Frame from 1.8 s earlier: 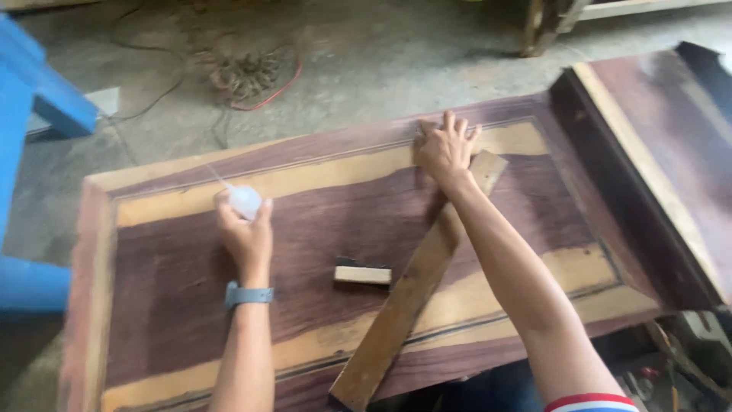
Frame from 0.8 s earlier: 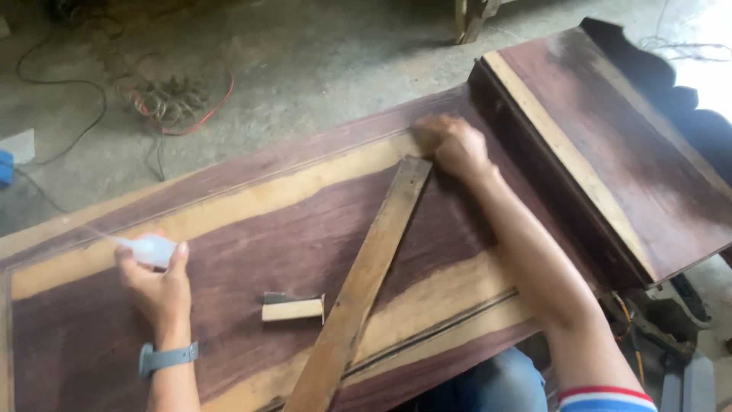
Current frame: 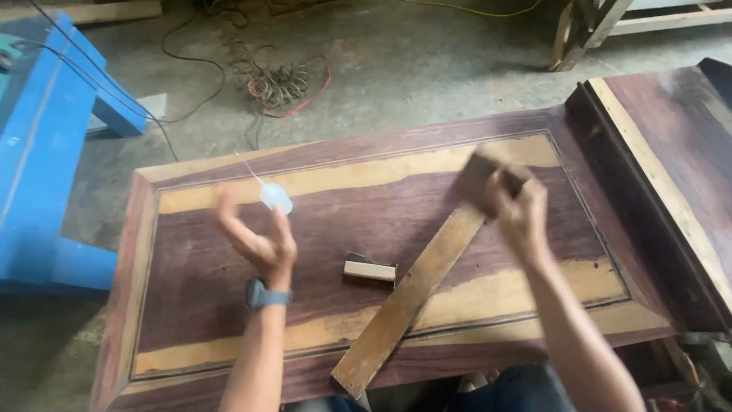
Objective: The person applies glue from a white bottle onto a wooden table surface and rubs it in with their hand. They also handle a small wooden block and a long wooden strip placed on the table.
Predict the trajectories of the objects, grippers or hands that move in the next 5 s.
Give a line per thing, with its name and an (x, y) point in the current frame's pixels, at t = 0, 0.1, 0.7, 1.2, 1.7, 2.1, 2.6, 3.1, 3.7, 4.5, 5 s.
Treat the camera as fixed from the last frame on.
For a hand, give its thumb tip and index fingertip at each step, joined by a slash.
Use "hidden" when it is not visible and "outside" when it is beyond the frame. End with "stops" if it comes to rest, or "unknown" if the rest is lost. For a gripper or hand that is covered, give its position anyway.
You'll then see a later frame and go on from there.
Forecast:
brown sandpaper piece: (486, 183) (433, 225) (350, 186) (337, 165) (348, 177) (331, 179) (326, 170) (336, 176) (341, 166) (335, 165) (330, 160)
left hand: (278, 204)/(231, 189) (339, 219)/(334, 205) (348, 201)/(362, 185) (342, 178)/(355, 155) (346, 189)/(355, 173) (331, 176)/(322, 157) (333, 178)/(342, 162) (351, 191)/(359, 173) (353, 179)/(367, 166) (355, 175)/(363, 161) (350, 167)/(357, 155)
right hand: (490, 175)/(488, 191) (449, 207)/(441, 205) (455, 173)/(452, 164) (453, 174)/(449, 166) (455, 175)/(450, 168) (452, 174)/(447, 168) (449, 173)/(444, 169) (450, 175)/(444, 168) (452, 177)/(447, 169) stops

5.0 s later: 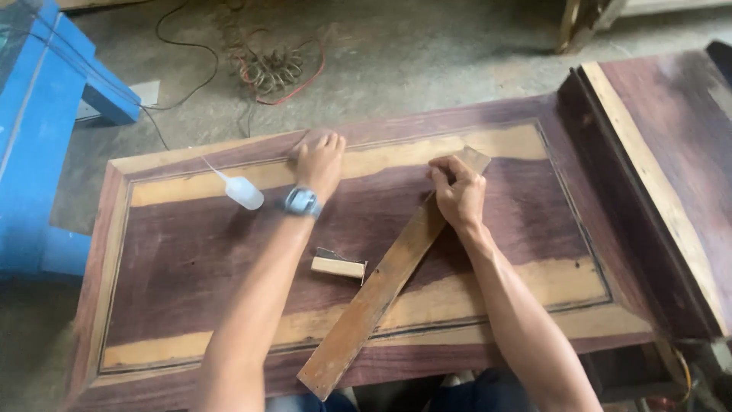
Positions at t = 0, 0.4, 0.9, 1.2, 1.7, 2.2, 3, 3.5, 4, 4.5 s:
white plastic glue bottle: (244, 192) (244, 192) (244, 192) (244, 192) (292, 140) (499, 153) (497, 162) (497, 163) (485, 162) (436, 191)
brown sandpaper piece: (313, 144) (318, 150) (329, 189) (333, 188) (325, 199) (209, 162) (243, 173) (251, 178) (273, 240) (244, 278)
left hand: (334, 152)/(343, 139) (337, 158)/(345, 142) (338, 216)/(358, 195) (349, 218)/(359, 205) (346, 213)/(339, 187) (217, 179)/(202, 158) (231, 188)/(255, 166) (230, 200)/(260, 166) (251, 257)/(281, 232) (256, 301)/(266, 263)
right hand: (435, 171)/(431, 162) (431, 170)/(427, 163) (422, 185)/(423, 176) (354, 170)/(360, 158) (285, 160)/(292, 135) (488, 142)/(507, 137) (486, 150)/(506, 147) (492, 152)/(510, 147) (472, 146)/(497, 143) (428, 176)/(447, 172)

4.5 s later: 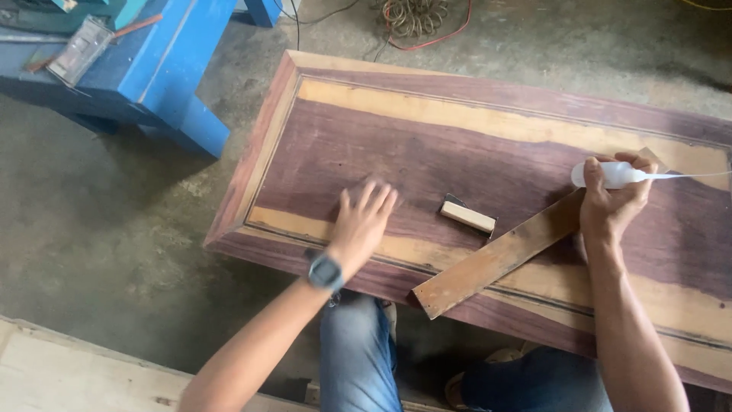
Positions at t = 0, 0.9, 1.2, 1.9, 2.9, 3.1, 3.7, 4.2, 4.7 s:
white plastic glue bottle: (606, 175) (605, 181) (606, 184) (598, 180) (591, 181) (595, 183) (593, 182) (556, 162) (557, 167)
brown sandpaper piece: (372, 197) (367, 212) (373, 193) (374, 176) (381, 171) (383, 191) (378, 152) (366, 169) (316, 166)
left hand: (375, 220)/(395, 191) (379, 239)/(393, 211) (383, 222)/(397, 189) (385, 199)/(397, 170) (382, 195)/(398, 163) (385, 209)/(401, 184) (386, 171)/(394, 149) (380, 189)/(388, 164) (328, 180)/(337, 157)
right hand: (592, 160)/(619, 161) (586, 166)/(614, 165) (586, 167)/(615, 168) (579, 167)/(605, 168) (566, 168)/(598, 159) (569, 169)/(602, 163) (555, 175)/(592, 163) (525, 166)/(555, 149) (526, 167)/(555, 154)

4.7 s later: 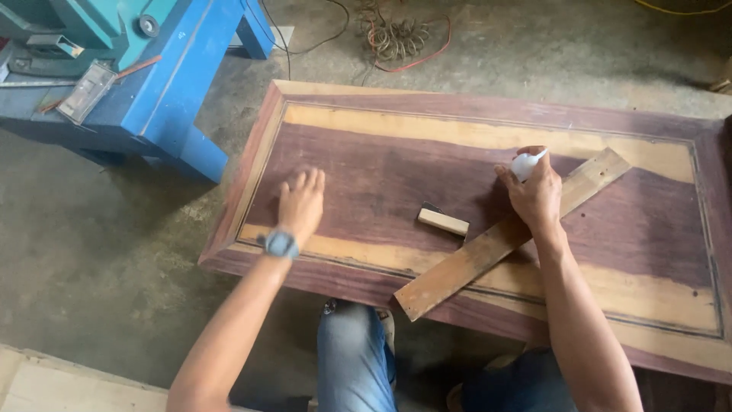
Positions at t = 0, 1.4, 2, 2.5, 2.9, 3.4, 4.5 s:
brown sandpaper piece: (302, 183) (310, 192) (316, 207) (309, 186) (318, 207) (311, 188) (317, 168)
left hand: (314, 196)/(321, 173) (297, 211)/(317, 184) (310, 228)/(322, 194) (307, 200)/(319, 174) (309, 227)/(325, 193) (304, 200)/(315, 173) (312, 177)/(323, 154)

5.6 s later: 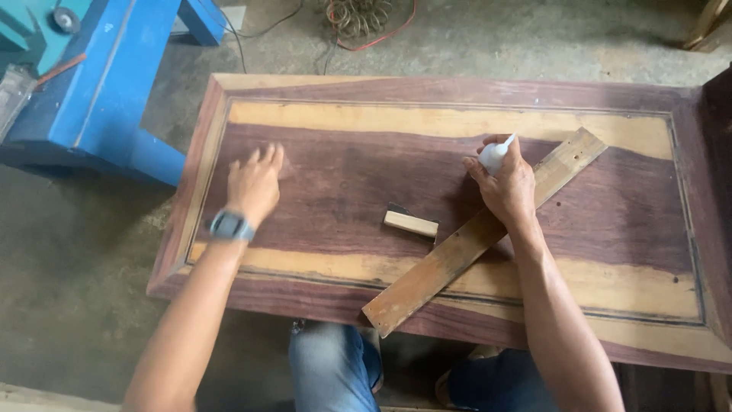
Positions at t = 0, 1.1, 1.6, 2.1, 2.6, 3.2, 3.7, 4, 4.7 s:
brown sandpaper piece: (270, 166) (279, 184) (248, 133) (227, 134) (230, 149) (230, 149) (281, 169) (346, 149) (348, 157)
left hand: (267, 179)/(280, 148) (276, 201)/(285, 170) (249, 143)/(252, 114) (224, 140)/(230, 118) (227, 154)/(233, 125) (229, 153)/(236, 127) (284, 179)/(299, 158) (342, 161)/(361, 136) (350, 157)/(358, 137)

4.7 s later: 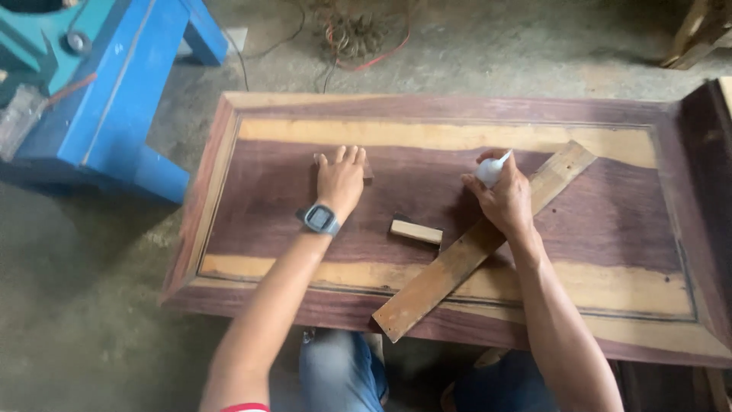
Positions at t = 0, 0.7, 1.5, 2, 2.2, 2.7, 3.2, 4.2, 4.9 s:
brown sandpaper piece: (352, 169) (368, 196) (389, 154) (383, 152) (386, 168) (378, 148) (380, 159) (383, 140) (378, 155)
left hand: (354, 169)/(362, 151) (370, 174)/(361, 174) (302, 148)/(305, 141) (329, 154)/(318, 132) (330, 157)/(318, 136) (330, 161)/(326, 141) (333, 162)/(331, 141) stops
right hand: (463, 177)/(485, 158) (386, 210)/(402, 169) (384, 185)/(373, 162) (391, 182)/(366, 157) (393, 195)/(374, 184) (373, 178)/(363, 161) (383, 183)/(367, 174) (373, 159)/(365, 150) (379, 180)/(364, 166)

